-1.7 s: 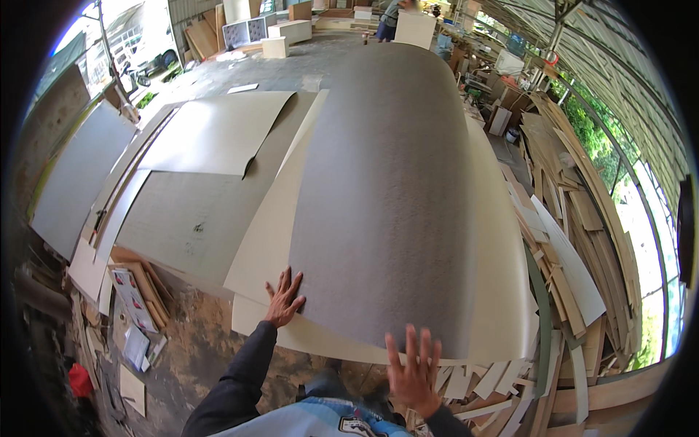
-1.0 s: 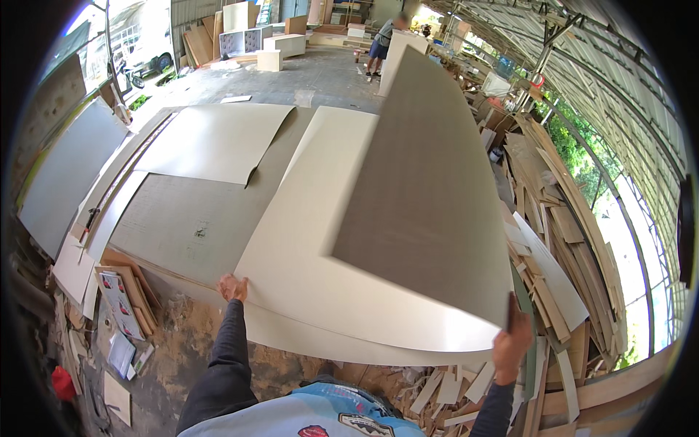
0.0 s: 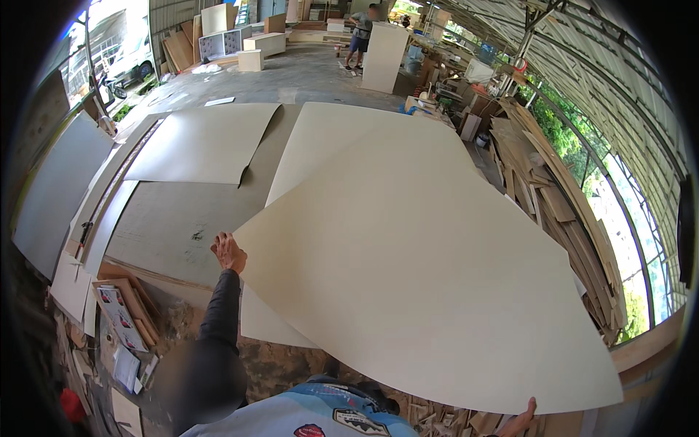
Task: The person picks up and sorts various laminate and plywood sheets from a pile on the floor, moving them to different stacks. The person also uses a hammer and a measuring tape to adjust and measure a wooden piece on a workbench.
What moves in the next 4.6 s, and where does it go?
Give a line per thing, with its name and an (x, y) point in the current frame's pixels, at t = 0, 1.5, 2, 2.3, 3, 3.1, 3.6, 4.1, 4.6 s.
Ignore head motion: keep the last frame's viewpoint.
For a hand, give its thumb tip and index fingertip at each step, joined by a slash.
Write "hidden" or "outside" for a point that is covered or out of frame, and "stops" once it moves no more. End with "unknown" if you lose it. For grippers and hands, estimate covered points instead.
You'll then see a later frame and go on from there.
large cream laminate sheet with grey-brown back: (421, 257) (400, 262) (362, 253) (361, 238) (354, 245) (357, 246) (365, 237) (348, 217) (331, 195)
left hand: (236, 251)/(229, 239) (306, 270)/(308, 274) (292, 203)/(292, 205) (292, 221)/(286, 215) (271, 301)/(270, 306) (267, 303)/(266, 308) (274, 301)/(268, 303) (204, 296)/(205, 299) (155, 212)/(160, 215)
right hand: (533, 398)/(531, 396) outside outside outside (275, 371)/(278, 368) (273, 372)/(277, 369) (288, 354)/(291, 352) (296, 359)/(293, 354) (271, 379)/(281, 387)

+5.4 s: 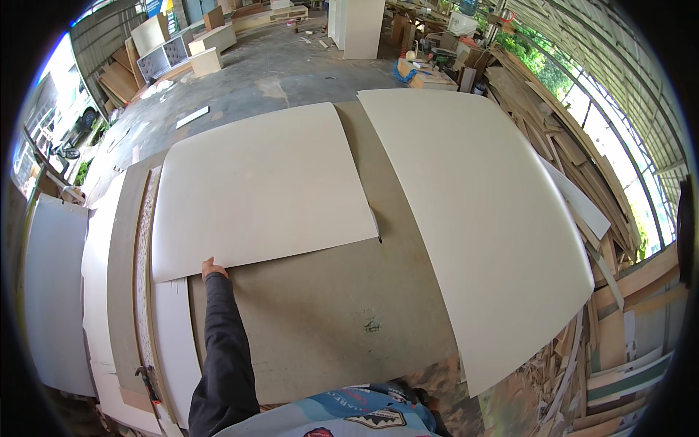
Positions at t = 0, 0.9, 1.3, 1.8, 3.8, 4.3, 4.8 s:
short cream laminate sheet with brown back: (262, 186) (234, 163) (231, 243) (239, 416) hidden hidden hidden
left hand: (214, 258)/(217, 266) (113, 224)/(110, 215) (100, 345)/(95, 344) outside unknown
right hand: (419, 404)/(425, 404) (423, 392)/(421, 392) (413, 346)/(392, 349) (353, 403)/(345, 403) unknown

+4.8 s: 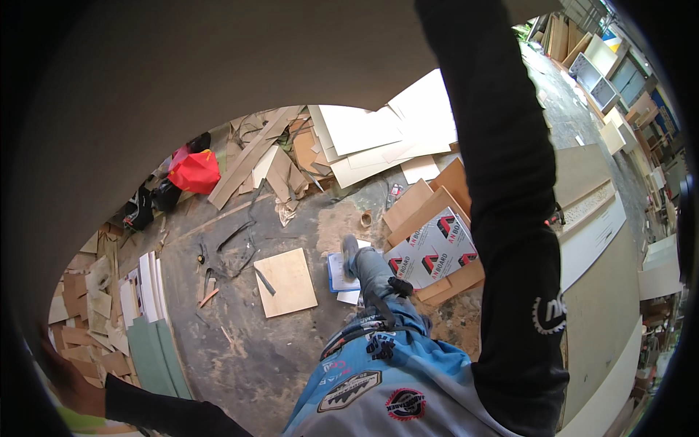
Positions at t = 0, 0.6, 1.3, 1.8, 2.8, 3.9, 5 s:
short cream laminate sheet with brown back: (229, 66) (315, 95) (355, 79) (419, 89) (481, 85) (454, 104) (451, 112)
left hand: (47, 347)/(36, 332) (150, 152)/(148, 147) (234, 59)/(241, 59) (309, 31)/(313, 32) (417, 27)/(417, 28) (438, 113)/(437, 116) (433, 150)/(433, 152)

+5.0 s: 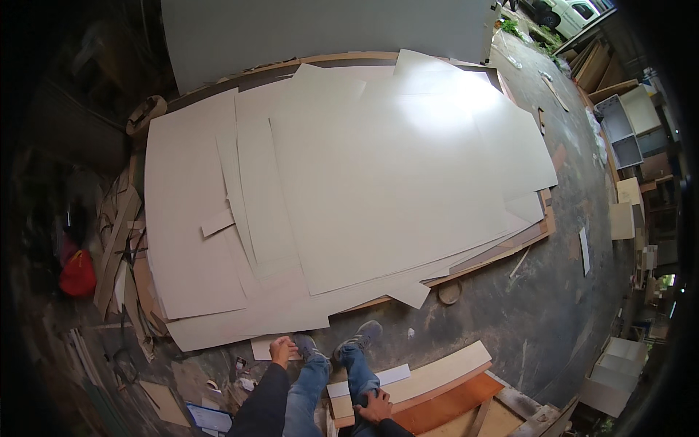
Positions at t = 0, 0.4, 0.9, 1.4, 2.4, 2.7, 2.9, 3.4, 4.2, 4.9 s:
short cream laminate sheet with brown back: (388, 197) (388, 197) (388, 197) (388, 197) (374, 195) (357, 211) (341, 196) (362, 193) (345, 165) (345, 165)
long cream laminate sheet with brown back: (260, 191) (260, 191) (260, 191) (268, 205) (247, 193) (224, 203) (187, 218) outside outside outside
left hand: (289, 342)/(290, 340) (278, 380)/(279, 381) (284, 320)/(284, 318) (268, 259)/(250, 259) (252, 246)/(252, 238) (202, 255)/(200, 242) (167, 286)/(162, 267) (90, 388)/(81, 361) outside outside
right hand: (355, 407)/(367, 394) (397, 394)/(396, 392) (361, 397)/(371, 390) (375, 399)/(390, 390) (365, 388)/(378, 381) (394, 317)/(367, 304) (368, 288)/(364, 290) (367, 309)/(386, 309) (275, 387)/(274, 379) (409, 371)/(382, 354)

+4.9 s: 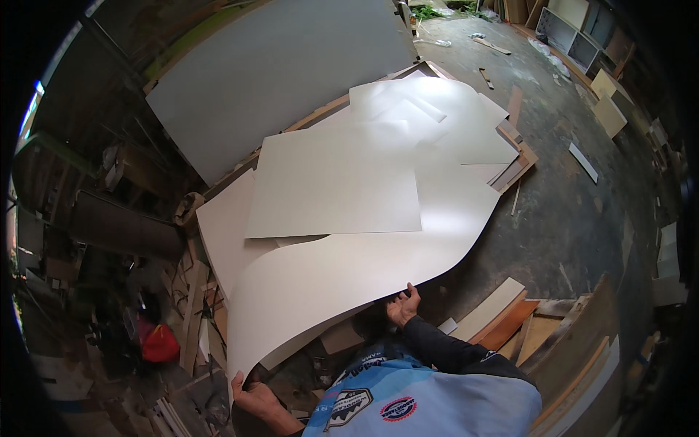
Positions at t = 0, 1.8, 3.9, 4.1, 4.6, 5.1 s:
long cream laminate sheet with brown back: (355, 268) (350, 325) (219, 309) (227, 261) (277, 143) (347, 157)
right hand: (410, 283)/(393, 283) (521, 207)/(505, 194) (384, 125)/(388, 126) (374, 107)/(372, 107) (406, 55)/(406, 56) (448, 165)/(444, 162)

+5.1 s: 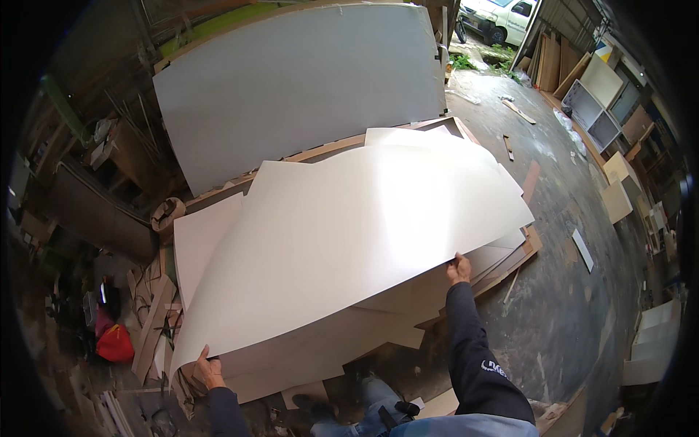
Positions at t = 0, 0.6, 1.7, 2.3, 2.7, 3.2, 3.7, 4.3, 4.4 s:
long cream laminate sheet with brown back: (355, 240) (357, 263) hidden hidden hidden hidden hidden hidden hidden
left hand: (207, 343)/(205, 340) (275, 350)/(276, 348) outside outside outside outside outside unknown
right hand: (459, 257)/(456, 252) (400, 375)/(397, 377) (314, 380)/(317, 379) (239, 372)/(245, 371) (214, 378)/(218, 377) (162, 398)/(164, 397) outside outside outside

